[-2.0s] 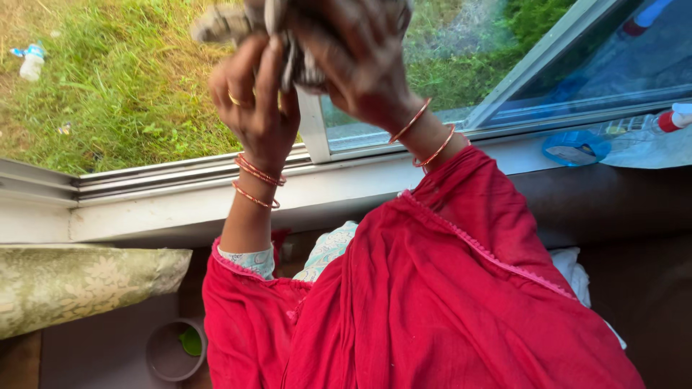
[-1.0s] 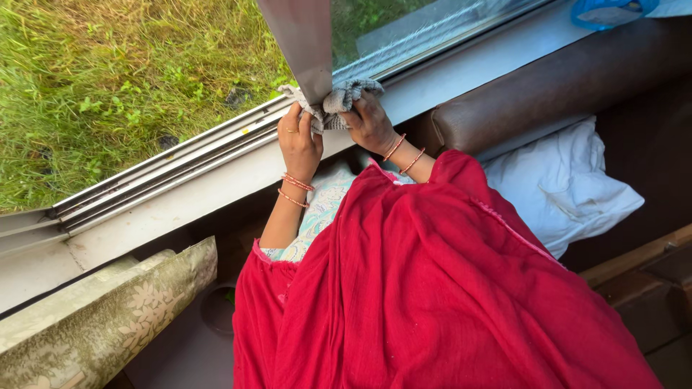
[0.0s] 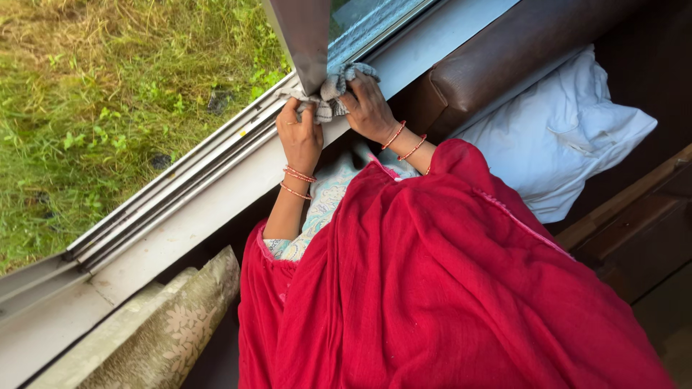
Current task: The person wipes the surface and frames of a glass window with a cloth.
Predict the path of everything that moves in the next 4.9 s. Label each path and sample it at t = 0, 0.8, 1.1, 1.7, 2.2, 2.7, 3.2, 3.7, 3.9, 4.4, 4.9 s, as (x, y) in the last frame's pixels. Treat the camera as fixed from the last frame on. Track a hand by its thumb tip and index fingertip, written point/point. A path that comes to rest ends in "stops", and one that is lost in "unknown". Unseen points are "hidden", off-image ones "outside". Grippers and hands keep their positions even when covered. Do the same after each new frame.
grey checked cleaning cloth: (330, 93) (344, 92) (383, 74) (458, 26) (406, 55) (356, 87) (456, 44) (428, 67) (379, 77) (384, 62) outside
left hand: (312, 122)/(312, 103) (335, 120)/(333, 101) (374, 105)/(373, 86) (431, 71)/(435, 45) (380, 94)/(383, 72) (344, 127)/(339, 113) (436, 75)/(446, 48) (403, 99)/(410, 77) (364, 111)/(362, 96) (364, 100)/(366, 85) (457, 44)/(474, 1)
right hand: (348, 104)/(335, 85) (365, 103)/(353, 86) (401, 87)/(391, 72) (455, 44)/outside (407, 79)/(408, 44) (365, 111)/(352, 99) (465, 50)/(462, 25) (430, 76)/(434, 51) (383, 99)/(375, 89) (386, 88)/(389, 72) (456, 24)/outside

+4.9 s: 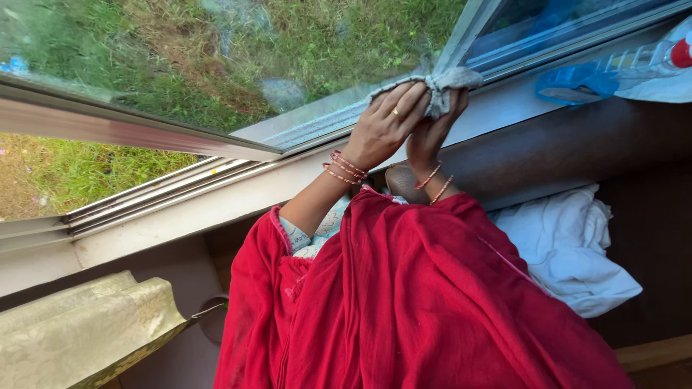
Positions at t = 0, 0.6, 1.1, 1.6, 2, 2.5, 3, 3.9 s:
grey checked cleaning cloth: (435, 89) (335, 82) (272, 77) (429, 40) (382, 10) outside (124, 1) (293, 134)
left hand: (410, 120)/(425, 91) (320, 134)/(310, 120) (305, 134)/(267, 117) (384, 93)/(402, 56) (349, 80)/(351, 45) (281, 111)/(248, 85) (244, 127)/(188, 118) (309, 163)/(297, 154)
right hand: (422, 107)/(454, 82) (310, 118)/(296, 97) (256, 125)/(227, 113) (410, 49)/(446, 15) (372, 35)/outside (217, 64)/(168, 40) (144, 89)/(72, 72) (288, 154)/(271, 153)

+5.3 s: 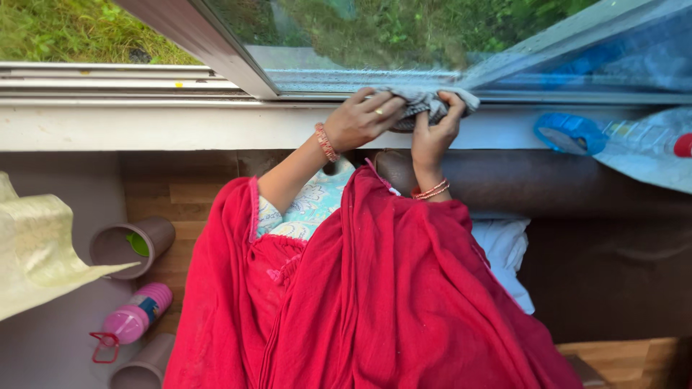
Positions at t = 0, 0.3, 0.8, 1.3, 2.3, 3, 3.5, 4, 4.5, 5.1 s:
grey checked cleaning cloth: (422, 105) (354, 96) (315, 84) (323, 86) (340, 87) (479, 94) (480, 102) (442, 100) (367, 71) (377, 78)
left hand: (386, 122)/(401, 108) (325, 112)/(337, 93) (283, 103)/(296, 87) (286, 104)/(298, 90) (313, 111)/(316, 100) (433, 119)/(450, 100) (429, 126)/(448, 105) (404, 129)/(413, 111) (353, 111)/(343, 80) (342, 107)/(349, 76)
right hand: (426, 109)/(442, 93) (368, 100)/(375, 79) (297, 110)/(314, 75) (306, 104)/(307, 75) (333, 106)/(321, 83) (470, 107)/(492, 84) (476, 107)/(510, 88) (431, 117)/(442, 92) (366, 103)/(374, 73) (370, 94)/(389, 64)

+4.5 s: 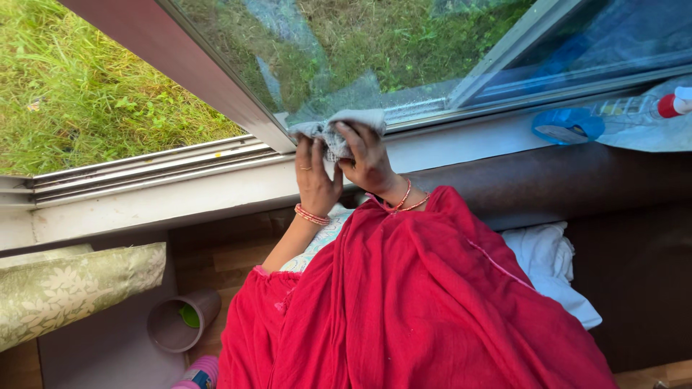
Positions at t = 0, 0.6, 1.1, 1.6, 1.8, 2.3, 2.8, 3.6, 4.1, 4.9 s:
grey checked cleaning cloth: (338, 130) (351, 134) (342, 135) (284, 146) (287, 147) (397, 106) (296, 111) (401, 58) (423, 104) (247, 104)
left hand: (336, 165)/(320, 141) (328, 164)/(326, 137) (321, 167)/(318, 138) (282, 172)/(266, 149) (286, 173)/(274, 151) (369, 137)/(375, 108) (297, 151)/(279, 128) (367, 112)/(370, 74) (395, 138)/(410, 107) (299, 156)/(281, 136)
right hand: (344, 155)/(341, 129) (350, 148)/(357, 120) (341, 151)/(350, 123) (291, 164)/(281, 139) (299, 165)/(288, 139) (390, 119)/(414, 96) (293, 135)/(284, 118) (380, 74)/(418, 45) (422, 110)/(451, 92) (222, 136)/(203, 115)

